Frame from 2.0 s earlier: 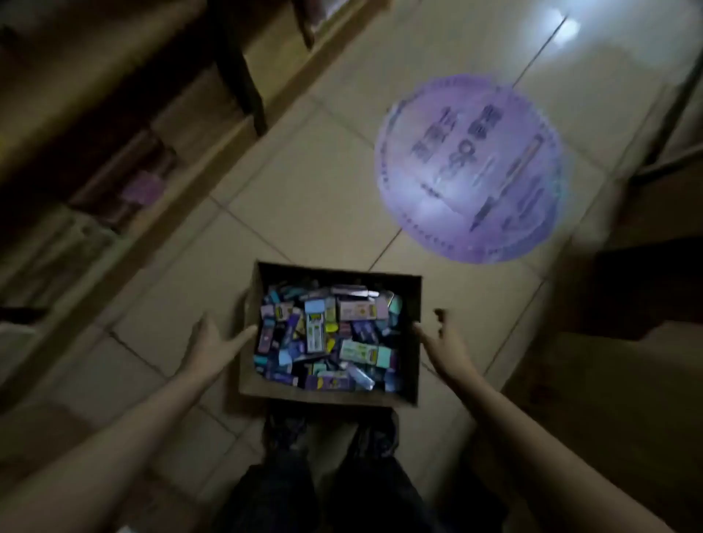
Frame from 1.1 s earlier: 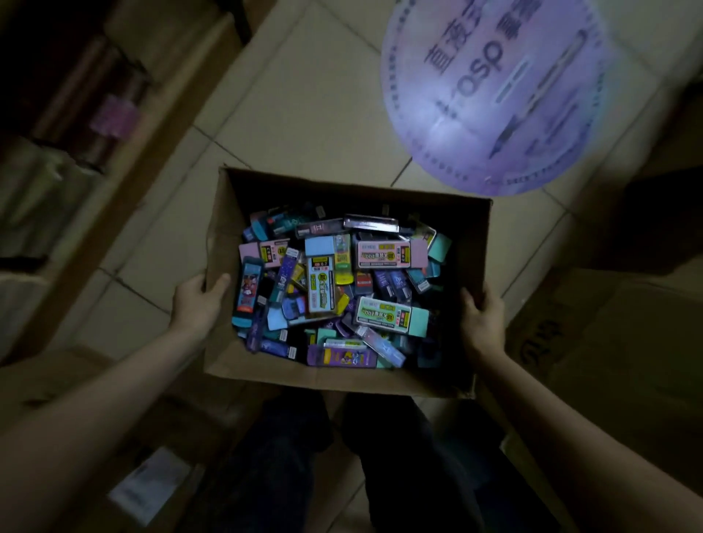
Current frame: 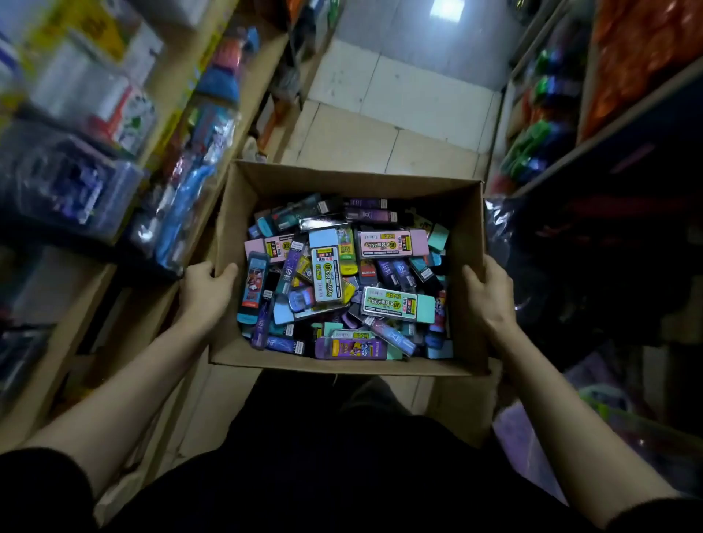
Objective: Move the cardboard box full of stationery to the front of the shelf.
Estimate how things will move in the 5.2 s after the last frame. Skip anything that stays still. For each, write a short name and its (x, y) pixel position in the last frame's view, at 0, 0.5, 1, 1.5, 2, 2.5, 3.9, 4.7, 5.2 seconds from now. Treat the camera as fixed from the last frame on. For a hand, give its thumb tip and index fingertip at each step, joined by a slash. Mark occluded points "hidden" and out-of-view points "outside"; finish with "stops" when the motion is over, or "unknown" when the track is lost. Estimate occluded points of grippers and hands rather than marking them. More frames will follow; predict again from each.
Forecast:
cardboard box of stationery: (349, 273) (378, 72) outside outside outside outside outside outside outside
left hand: (232, 259)/(232, 274) (274, 43)/(275, 59) outside outside outside outside outside outside outside
right hand: (465, 264)/(463, 257) (482, 72)/(481, 74) outside outside outside outside outside outside outside

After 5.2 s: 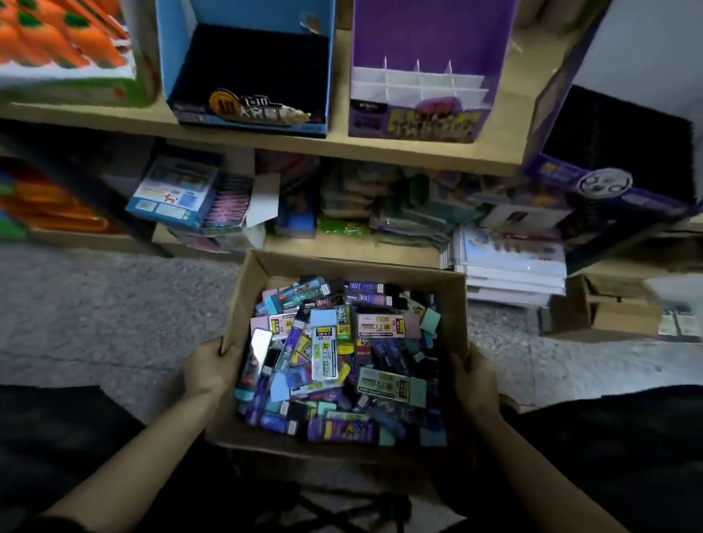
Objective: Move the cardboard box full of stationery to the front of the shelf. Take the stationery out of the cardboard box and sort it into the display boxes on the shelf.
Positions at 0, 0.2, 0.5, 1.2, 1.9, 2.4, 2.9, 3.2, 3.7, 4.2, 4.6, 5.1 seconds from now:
cardboard box of stationery: (343, 357) (340, 371) (351, 389) (356, 357) stops
blue lead case with black cap: hidden hidden hidden hidden hidden hidden hidden hidden (414, 350) (424, 299) (426, 267) (478, 202)
indigo lead case with black cap: hidden hidden hidden hidden hidden hidden hidden hidden (417, 393) (396, 331) (403, 314) (428, 263)
wide lead case with light blue cap: hidden hidden hidden (338, 345) (338, 345) (338, 345) (334, 344) (324, 336) (325, 333) (353, 320) (369, 299) (414, 231)
yellow lead case: hidden hidden hidden hidden hidden hidden (351, 373) (344, 364) (357, 344) (384, 310) (404, 268) (421, 202)
dark purple lead case with black cap: hidden hidden hidden hidden hidden hidden (325, 336) (308, 339) (307, 334) (331, 323) (354, 285) (396, 232)
left hand: (241, 336)/(241, 353) (239, 348)/(241, 361) (239, 357)/(240, 365) (265, 346)/(268, 355) (318, 333)/(306, 315) (347, 351)/(314, 339) (340, 353)/(324, 347) (325, 340)/(320, 344) (331, 342)/(330, 335) (361, 330)/(364, 317) (382, 310)/(389, 297) (455, 283)/(432, 238)
right hand: (454, 353)/(454, 347) (450, 356)/(449, 354) (462, 370)/(461, 363) (448, 349)/(447, 341) (417, 336)/(419, 330) (379, 345)/(413, 338) (383, 361)/(402, 343) (392, 363)/(398, 352) (408, 372)/(410, 362) (401, 309)/(400, 306) (399, 285)/(399, 278) (438, 220)/(435, 210)

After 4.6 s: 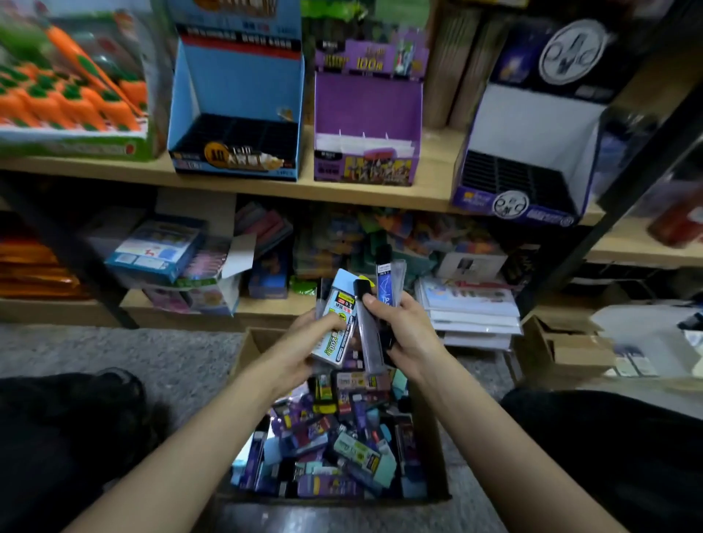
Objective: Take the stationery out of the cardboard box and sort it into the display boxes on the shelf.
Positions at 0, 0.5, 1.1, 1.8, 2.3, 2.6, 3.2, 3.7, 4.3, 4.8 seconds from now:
teal lead case with black cap: hidden hidden (457, 230) (508, 140) (493, 162) (493, 111) (470, 111) (453, 118) (449, 113) (447, 114)
blue lead case with black cap: (384, 280) (413, 209) (417, 166) (394, 171) (394, 184) (392, 180) (377, 166) (380, 170) (379, 164) (390, 164)
indigo lead case with black cap: (369, 327) (382, 260) (376, 167) (366, 146) (371, 155) (367, 152) (351, 140) (354, 144) (352, 138) (361, 136)
wide lead case with light blue cap: (337, 318) (369, 238) (358, 160) (347, 144) (352, 148) (347, 143) (331, 134) (335, 138) (332, 131) (343, 131)
yellow lead case: (366, 284) (373, 218) (383, 122) (376, 99) (381, 107) (378, 101) (357, 87) (360, 93) (358, 85) (371, 82)
dark purple lead case with black cap: (322, 302) (353, 236) (346, 155) (334, 128) (342, 132) (337, 127) (319, 119) (323, 124) (319, 118) (329, 114)
left hand: (349, 324)/(355, 314) (405, 270)/(384, 245) (400, 165)/(394, 158) (391, 152)/(378, 139) (393, 166)/(381, 145) (390, 162)/(377, 144) (375, 146)/(362, 128) (376, 151)/(363, 129) (375, 144)/(360, 125) (384, 144)/(372, 126)
right hand: (363, 298)/(363, 294) (386, 224)/(383, 218) (411, 190)/(407, 197) (503, 148)/(501, 155) (489, 165)/(496, 173) (494, 120)/(491, 122) (473, 107)/(477, 103) (451, 118)/(456, 114) (453, 110)/(457, 128) (397, 159)/(394, 160)

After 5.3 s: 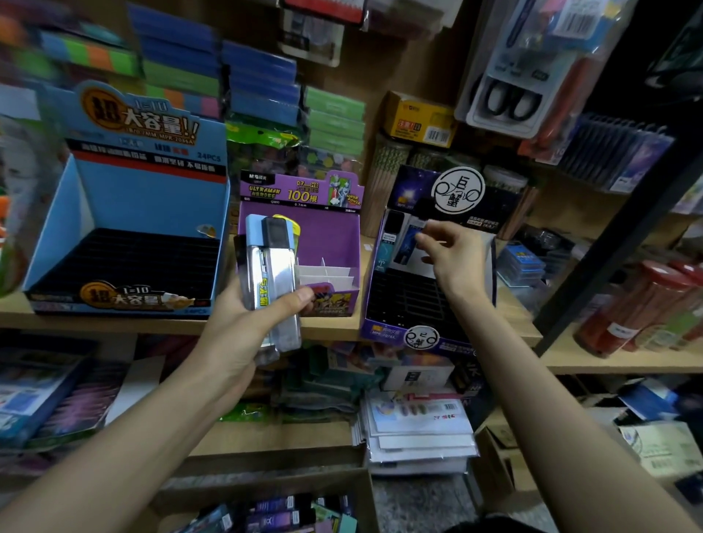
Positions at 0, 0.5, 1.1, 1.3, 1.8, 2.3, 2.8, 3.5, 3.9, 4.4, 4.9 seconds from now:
indigo lead case with black cap: (282, 284) (283, 288) (308, 309) (324, 303) (448, 218) (428, 249) (421, 250) stops
wide lead case with light blue cap: (259, 275) (259, 280) (292, 300) (298, 307) (282, 286) (276, 289) (289, 292) (271, 301) (214, 221) (190, 206) (194, 211)
yellow lead case: (292, 227) (294, 235) (301, 235) (304, 235) (310, 235) (306, 234) (319, 239) (260, 268) (126, 256) (75, 276) (96, 271)
dark purple lead case with black cap: (243, 264) (244, 269) (275, 300) (276, 304) (252, 263) (246, 268) (260, 272) (217, 279) (35, 259) outside (9, 259)
left hand: (311, 292)/(294, 265) (309, 299)/(296, 270) (325, 347)/(313, 303) (340, 351)/(319, 306) (296, 272)/(305, 271) (291, 282)/(301, 268) (303, 289)/(311, 275) (267, 291)/(279, 276) (100, 251)/(115, 241) (50, 256)/(63, 252) (70, 249)/(82, 246)
right hand: (418, 233)/(418, 227) (407, 251)/(403, 250) (293, 315)/(314, 312) (307, 313)/(321, 316) (453, 222)/(450, 219) (438, 247)/(434, 249) (426, 252)/(423, 253) (270, 265)/(277, 268) (212, 193)/(224, 186) (180, 193)/(188, 175) (212, 178)/(202, 174)

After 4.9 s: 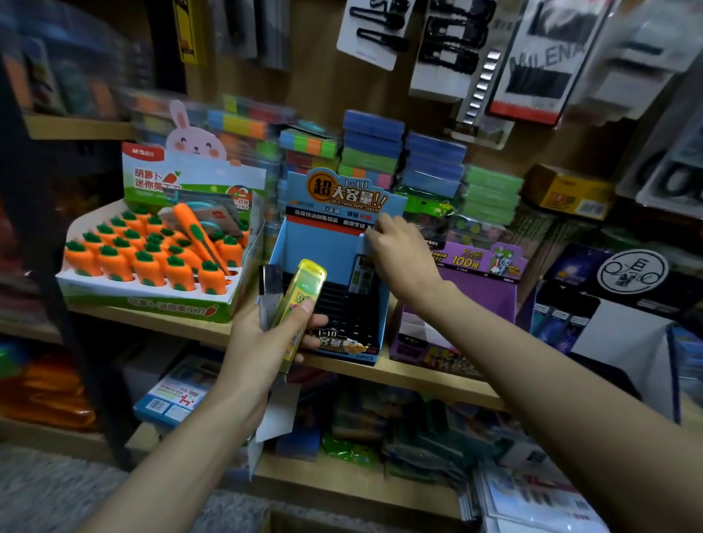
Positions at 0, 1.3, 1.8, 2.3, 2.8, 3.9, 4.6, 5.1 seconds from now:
yellow lead case: (297, 311) (500, 313) stops
dark purple lead case with black cap: (269, 302) (440, 356) (592, 350) (620, 334) (606, 333) hidden hidden hidden
left hand: (307, 298)/(310, 296) (437, 317)/(450, 337) (523, 364)/(523, 343) (532, 417)/(544, 382) (529, 423)/(546, 378) outside outside outside
right hand: (386, 241)/(376, 237) (521, 299)/(519, 283) (582, 323)/(587, 336) (616, 316)/(609, 309) (596, 314)/(599, 333) outside outside outside

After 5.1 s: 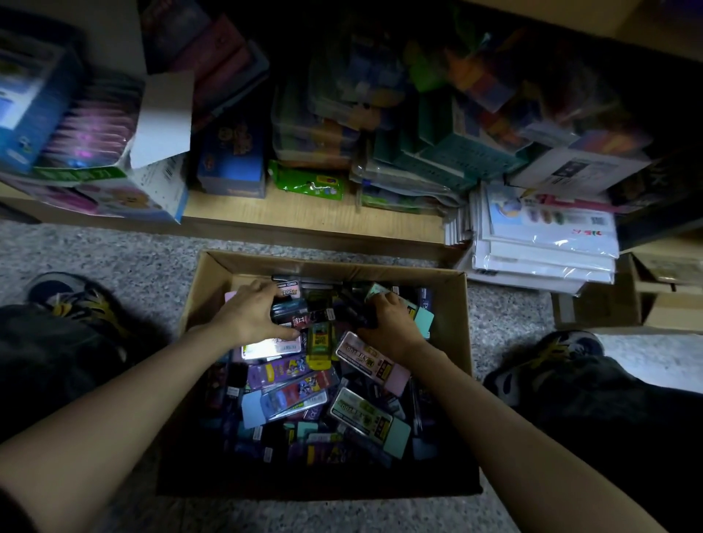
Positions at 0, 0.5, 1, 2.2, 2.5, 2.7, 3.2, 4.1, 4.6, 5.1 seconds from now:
bunch of teal and purple lead cases: (288, 302) (292, 301) (308, 286) (558, 421) hidden hidden hidden hidden hidden hidden
violet lead case with black cap: (357, 304) (360, 309) (360, 302) hidden hidden hidden hidden outside outside hidden
left hand: (301, 332)/(281, 293) (298, 327)/(290, 292) (314, 298)/(308, 289) unknown
right hand: (355, 328)/(368, 299) (355, 328)/(370, 308) (343, 316)/(357, 299) unknown

